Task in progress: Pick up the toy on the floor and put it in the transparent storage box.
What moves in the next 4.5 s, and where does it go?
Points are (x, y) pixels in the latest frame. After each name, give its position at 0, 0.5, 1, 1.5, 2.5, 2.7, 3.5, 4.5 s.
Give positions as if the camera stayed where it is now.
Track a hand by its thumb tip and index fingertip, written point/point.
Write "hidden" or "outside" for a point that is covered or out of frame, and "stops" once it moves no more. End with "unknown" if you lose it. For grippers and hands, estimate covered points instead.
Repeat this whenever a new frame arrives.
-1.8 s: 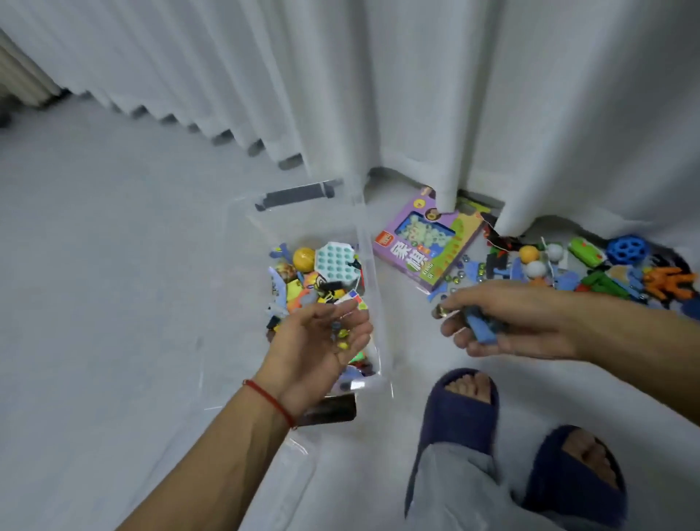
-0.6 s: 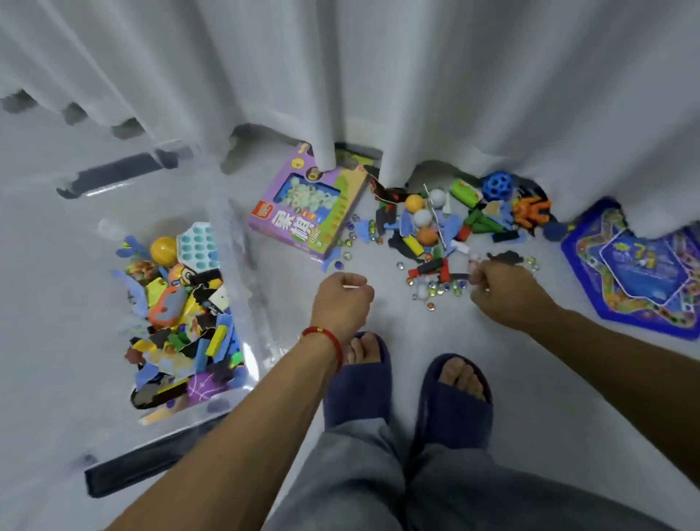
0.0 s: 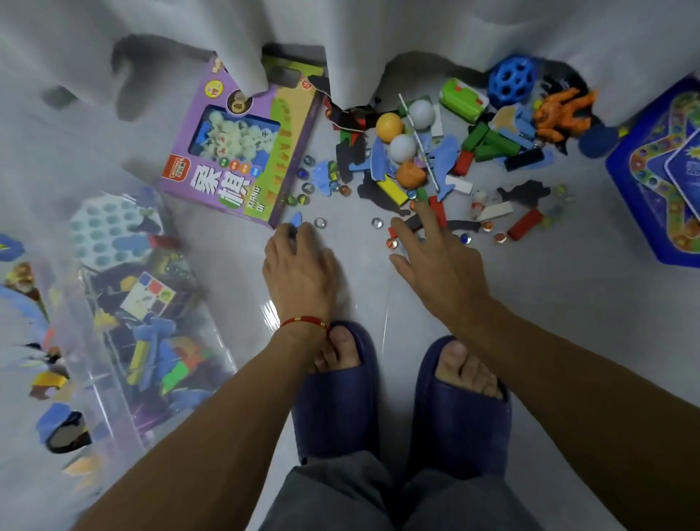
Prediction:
small white and black toy pieces: hidden hidden (498, 255) (513, 302) (493, 318) (436, 320) hidden hidden
small blue flat cutout: (295, 220) (314, 247) (335, 251) (372, 288) hidden hidden hidden hidden
left hand: (324, 251)/(307, 229) (319, 252)/(315, 245) (324, 265)/(322, 251) (373, 295)/(386, 277) (359, 303)/(355, 316) (332, 293)/(346, 312) outside (385, 240)/(379, 199)
right hand: (397, 253)/(403, 223) (437, 253)/(425, 247) (497, 233)/(495, 239) (498, 268)/(479, 272) (486, 282)/(478, 292) (419, 277)/(418, 290) outside (419, 264)/(430, 241)

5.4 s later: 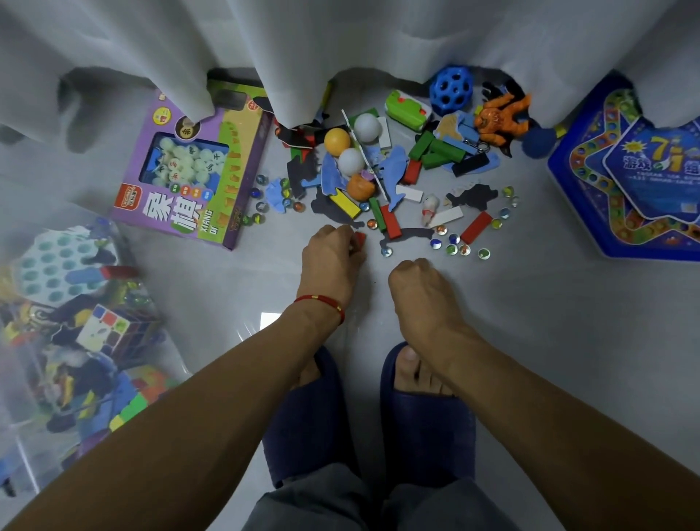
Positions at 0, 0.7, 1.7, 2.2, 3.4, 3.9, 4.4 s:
red rectangular block: (358, 240) (382, 303) (378, 298) hidden hidden (85, 371) hidden
red rectangular block: (476, 228) (476, 228) (483, 251) (486, 263) (509, 278) outside hidden
left hand: (360, 240)/(351, 239) (375, 300)/(394, 288) (373, 269)/(400, 282) (414, 276)/(406, 308) (435, 307)/(427, 307) outside outside
right hand: (411, 298)/(403, 283) (392, 303)/(392, 303) (463, 267)/(469, 251) (471, 272)/(501, 254) (490, 270)/(496, 285) outside outside

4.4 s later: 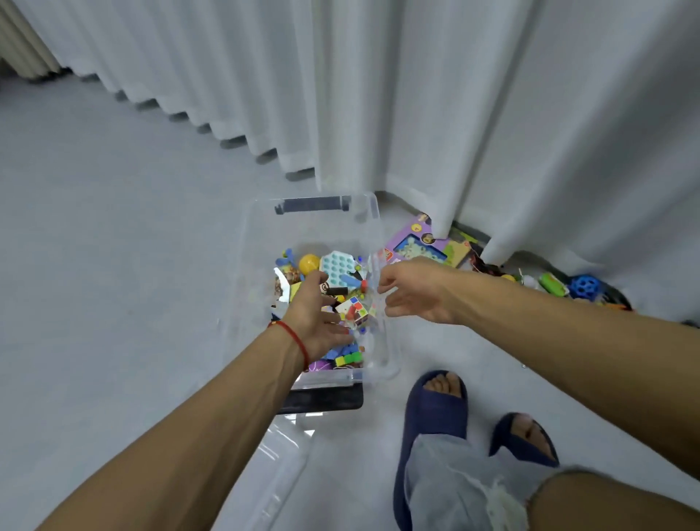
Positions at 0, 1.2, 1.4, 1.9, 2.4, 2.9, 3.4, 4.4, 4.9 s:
blue lattice ball: (584, 288) (584, 288) (584, 288) (584, 288) (584, 288) (584, 288) (584, 288) (584, 288) (569, 301)
orange action figure: (618, 312) (618, 312) (618, 312) (618, 312) (618, 312) (618, 312) (618, 312) (602, 309) (609, 334)
yellow ping-pong ball: (511, 280) (511, 280) (511, 280) (510, 284) (508, 288) (414, 314) (276, 352) stops
white ping-pong ball: (517, 293) (517, 293) (517, 293) (506, 296) (496, 298) (423, 276) (350, 254) stops
brownish orange ball: (516, 309) (516, 309) (516, 309) (510, 309) (557, 310) (416, 267) hidden hidden hidden
left hand: (334, 276)/(351, 298) (513, 336)/(513, 308) (508, 310)/(505, 286) (510, 302)/(519, 288) (541, 296)/(523, 289) (366, 262)/(360, 275) (379, 287)/(391, 279) (564, 304)/(574, 292) (586, 307)/(601, 285)
right hand: (379, 283)/(378, 287) (591, 351)/(619, 353) (539, 314)/(550, 302) (509, 309)/(521, 292) (551, 305)/(560, 306) (409, 270)/(411, 270) (511, 262)/(505, 267) (604, 323)/(612, 297) (598, 329)/(614, 324)

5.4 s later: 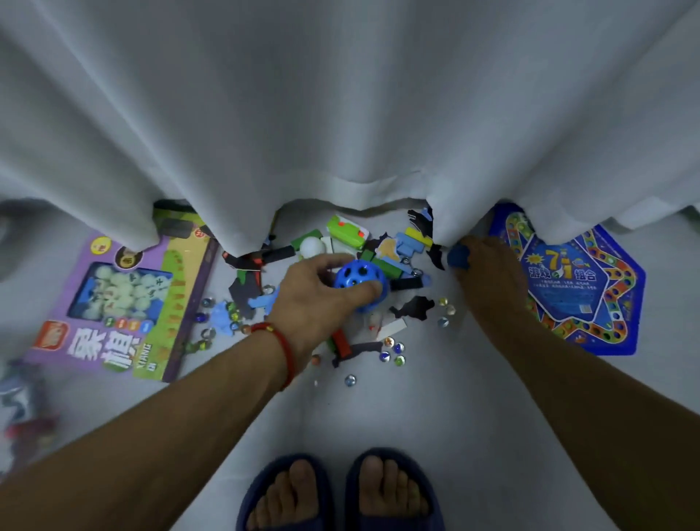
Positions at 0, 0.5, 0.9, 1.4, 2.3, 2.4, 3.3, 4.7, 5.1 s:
blue lattice ball: (360, 285) (2, 463) outside outside stops
orange action figure: (388, 319) (305, 392) outside outside stops
dark blue round paddle: (459, 256) (236, 349) (114, 374) outside stops
white ping-pong ball: (312, 249) (312, 249) (312, 249) (312, 249) (312, 249) (312, 249) (312, 249) (370, 279) (311, 308)
black flat cutouts with white edges: hidden hidden hidden hidden (236, 245) (232, 244) (276, 287) (294, 312) (300, 311)
left hand: (384, 285)/(361, 261) outside unknown
right hand: (463, 267)/(466, 247) outside unknown

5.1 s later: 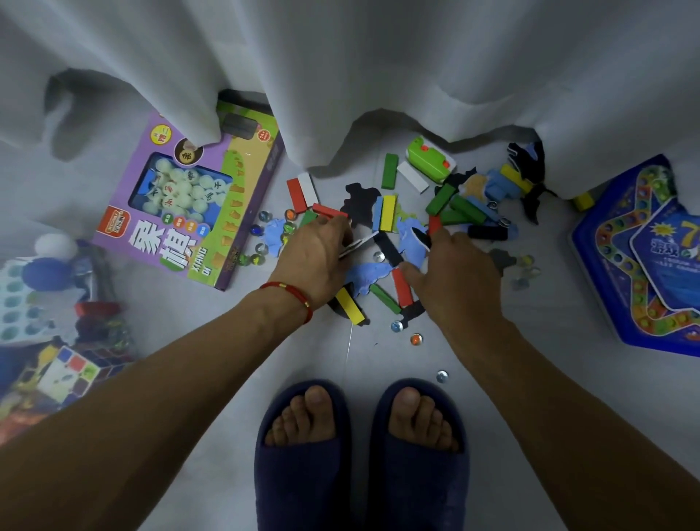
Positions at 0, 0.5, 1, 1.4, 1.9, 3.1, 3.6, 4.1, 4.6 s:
white ping-pong ball: (383, 238) (220, 285) outside outside outside outside outside outside hidden
black flat cutouts with white edges: (357, 243) (284, 274) outside outside outside outside outside outside hidden
handful of marbles: hidden hidden hidden hidden hidden (498, 359) (463, 389) (361, 482) outside
glass marble: hidden hidden hidden hidden hidden hidden (374, 372) (90, 485) hidden
left hand: (341, 256)/(343, 237) (288, 316)/(267, 303) unknown
right hand: (405, 257)/(435, 238) (426, 285)/(459, 291) unknown

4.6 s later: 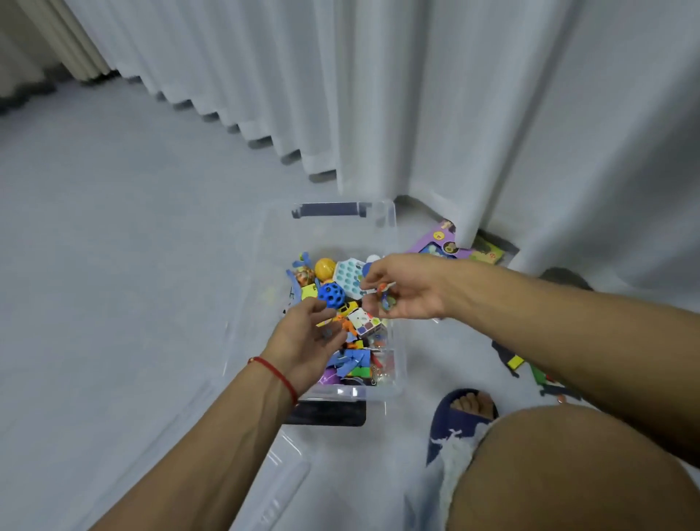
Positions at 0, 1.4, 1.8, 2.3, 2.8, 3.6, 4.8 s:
long dark sea-animal cutout: hidden (550, 392) (555, 399) (606, 391) (593, 388) (574, 384) (602, 395)
yellow block with dark cutout: (515, 361) (516, 359) (506, 372) (505, 379) (508, 382) hidden (512, 355)
left hand: (328, 303)/(339, 312) (534, 364)/(524, 342) (516, 377)/(512, 350) (515, 381)/(505, 348) (518, 387)/(506, 368) (517, 345)/(493, 345) (535, 350)/(523, 351)
right hand: (366, 285)/(363, 284) (555, 402)/(561, 393) (560, 406)/(563, 401) (602, 391)/(592, 385) (564, 366)/(574, 393) (577, 361)/(568, 377) (590, 373)/(579, 376)

